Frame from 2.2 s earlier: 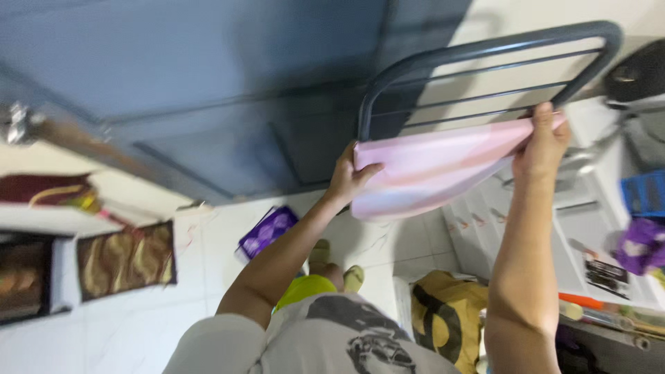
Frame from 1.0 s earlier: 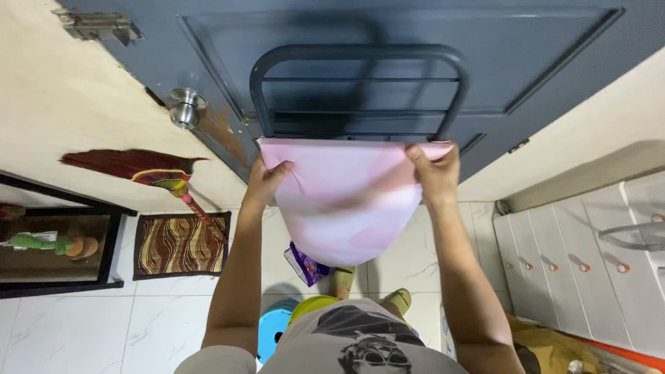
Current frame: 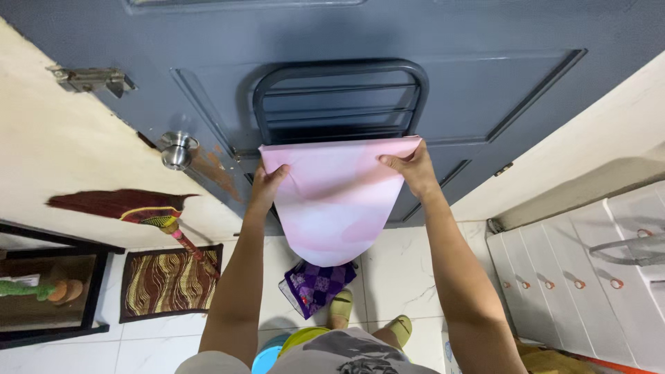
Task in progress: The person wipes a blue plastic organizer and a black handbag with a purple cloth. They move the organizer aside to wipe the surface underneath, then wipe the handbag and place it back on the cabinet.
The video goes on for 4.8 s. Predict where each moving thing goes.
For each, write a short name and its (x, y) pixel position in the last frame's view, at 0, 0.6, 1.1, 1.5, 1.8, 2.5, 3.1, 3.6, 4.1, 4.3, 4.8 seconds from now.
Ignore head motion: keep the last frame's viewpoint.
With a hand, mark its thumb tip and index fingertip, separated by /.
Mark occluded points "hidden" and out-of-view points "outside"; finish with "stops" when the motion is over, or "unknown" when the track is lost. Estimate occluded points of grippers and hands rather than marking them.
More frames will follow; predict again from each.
ironing board with pink cover: (335, 187) (335, 191) (269, 200) (269, 200) hidden hidden hidden hidden hidden hidden hidden
left hand: (288, 166)/(283, 154) (287, 192)/(256, 178) (432, 198)/(436, 191) (544, 199)/(551, 186) (560, 184)/(565, 171) (633, 95)/(593, 66) (644, 102)/(620, 85) (650, 109)/(642, 85) (646, 109)/(636, 87) (646, 107)/(634, 86) (664, 95)/(635, 83)
right hand: (382, 158)/(401, 139) (391, 197)/(405, 175) (436, 189)/(434, 185) (571, 197)/(567, 193) (614, 176)/(611, 174) outside outside outside outside (657, 113)/outside (633, 129)/(663, 107)

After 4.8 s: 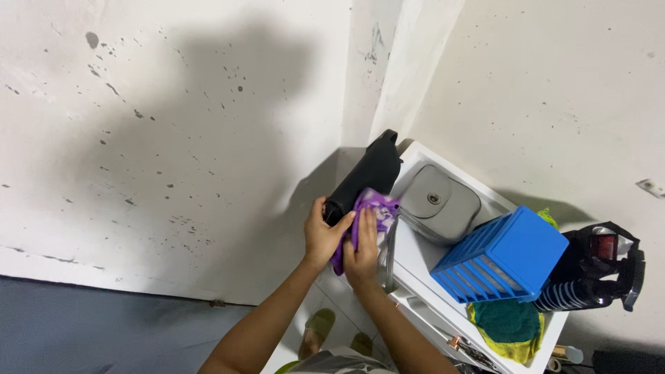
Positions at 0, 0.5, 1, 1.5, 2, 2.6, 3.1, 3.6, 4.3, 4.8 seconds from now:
black handbag: (364, 181) (359, 186) (365, 190) (363, 204) (347, 220) (350, 204) (347, 214) (346, 210) (352, 201) (354, 200)
purple cloth with white spots: (369, 218) (390, 185) (382, 214) (391, 176) (378, 231) (346, 233) (376, 217) (372, 255) (362, 233) (370, 226)
left hand: (354, 213)/(333, 201) (355, 220)/(329, 197) (360, 227)/(328, 194) (355, 227)/(338, 199) (322, 224)/(343, 210) (324, 205)/(310, 200) (332, 208)/(316, 200) (318, 203)/(320, 199) (335, 202)/(327, 192) (345, 213)/(333, 198)
right hand: (360, 236)/(367, 208) (398, 182)/(400, 162) (379, 221)/(383, 198) (388, 154)/(389, 143) (377, 207)/(372, 189) (343, 223)/(332, 194) (384, 193)/(382, 174) (380, 235)/(372, 219) (358, 236)/(346, 212) (362, 238)/(353, 217)

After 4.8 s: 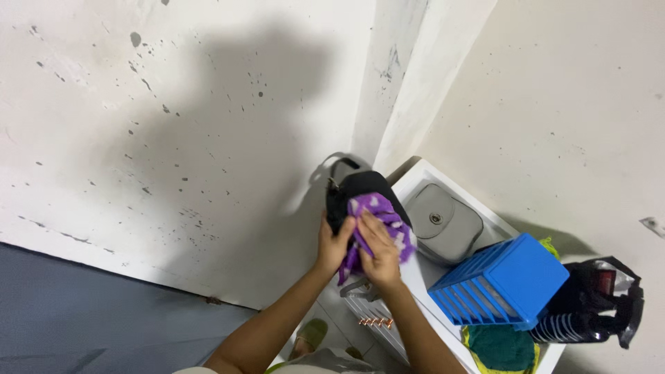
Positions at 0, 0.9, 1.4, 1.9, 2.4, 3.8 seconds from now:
black handbag: (364, 206) (390, 240) (392, 243) (393, 244) (385, 246) (393, 249)
purple cloth with white spots: (378, 229) (427, 207) (441, 223) (451, 217) (426, 217) (428, 240)
left hand: (352, 220)/(341, 204) (386, 241)/(376, 201) (388, 246)/(386, 206) (386, 244)/(385, 209) (392, 242)/(385, 209) (384, 256)/(383, 217)
right hand: (367, 246)/(360, 224) (433, 180)/(428, 164) (443, 200)/(430, 172) (441, 185)/(429, 166) (403, 244)/(398, 227) (428, 236)/(405, 215)

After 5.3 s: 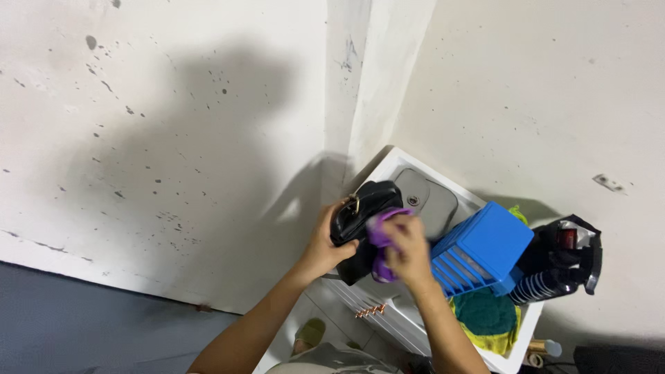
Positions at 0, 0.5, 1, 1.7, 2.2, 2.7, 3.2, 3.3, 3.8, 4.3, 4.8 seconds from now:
black handbag: (364, 231) (358, 240) (342, 225) (357, 215) (367, 194) (364, 217) (350, 228) (347, 229) (353, 231) (365, 217) (359, 211)
purple cloth with white spots: (387, 239) (399, 239) (380, 257) (389, 237) (420, 263) (410, 270) (400, 286) (397, 281) (389, 275) (375, 282) (407, 245)
left hand: (356, 242)/(347, 200) (346, 257)/(343, 213) (340, 247)/(327, 225) (344, 223)/(338, 204) (333, 204)/(349, 195) (339, 217)/(342, 211) (324, 223)/(336, 228) (322, 225)/(329, 238) (342, 218)/(339, 227) (390, 235)/(395, 210) (370, 243)/(389, 214)
right hand: (394, 239)/(383, 224) (392, 200)/(385, 200) (400, 225)/(395, 230) (377, 252)/(379, 225) (416, 266)/(448, 249) (398, 287)/(419, 260) (383, 305)/(379, 283) (389, 293)/(383, 274) (407, 251)/(406, 242) (410, 255)/(401, 250) (388, 255)/(411, 235)

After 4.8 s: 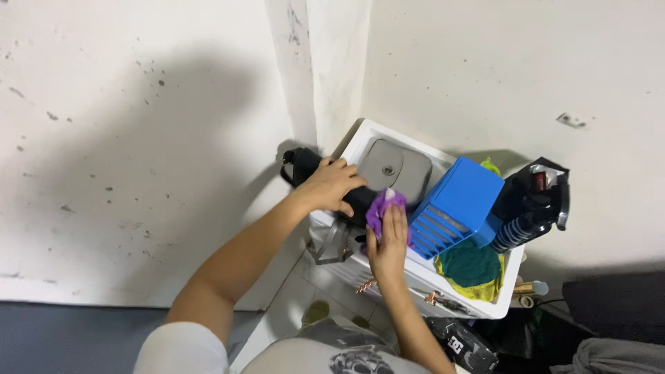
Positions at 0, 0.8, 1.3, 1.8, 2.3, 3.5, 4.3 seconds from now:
black handbag: (335, 187) (339, 182) (334, 201) (336, 195) (335, 188) (337, 192) (313, 200)
purple cloth with white spots: (386, 213) (359, 229) (377, 222) (374, 220) (335, 227) (344, 232) (360, 226)
left hand: (349, 217)/(364, 186) (355, 213)/(367, 183) (365, 206)/(370, 173) (355, 210)/(374, 165) (358, 192)/(374, 156) (357, 202)/(368, 159) (322, 209)/(312, 169)
right hand: (369, 226)/(388, 203) (354, 234)/(374, 219) (374, 220)/(391, 201) (380, 208)/(386, 188) (358, 215)/(365, 202) (340, 246)/(333, 222) (352, 237)/(364, 215)

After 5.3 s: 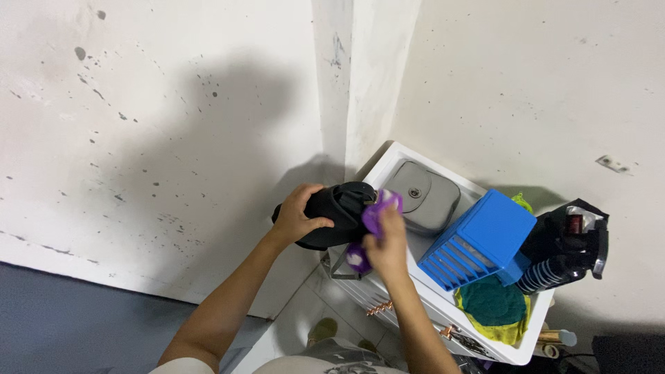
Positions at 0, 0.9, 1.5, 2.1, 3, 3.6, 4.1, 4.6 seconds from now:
black handbag: (328, 215) (348, 211) (354, 216) (352, 217) (372, 204) (351, 218) (357, 219) (352, 230)
purple cloth with white spots: (376, 223) (382, 249) (402, 233) (382, 236) (392, 234) (366, 257) (415, 247) (392, 274)
left hand: (336, 226)/(325, 189) (330, 239)/(324, 196) (348, 216)/(334, 191) (346, 199)/(337, 183) (372, 234)/(348, 199) (362, 248)/(359, 211) (368, 252)/(372, 219) (363, 262)/(376, 238)
right hand: (373, 235)/(383, 209) (379, 247)/(387, 225) (371, 263)/(377, 236) (355, 229)/(366, 215) (404, 220)/(406, 204) (380, 252)/(383, 226) (396, 265)/(393, 245) (408, 272)/(394, 255)

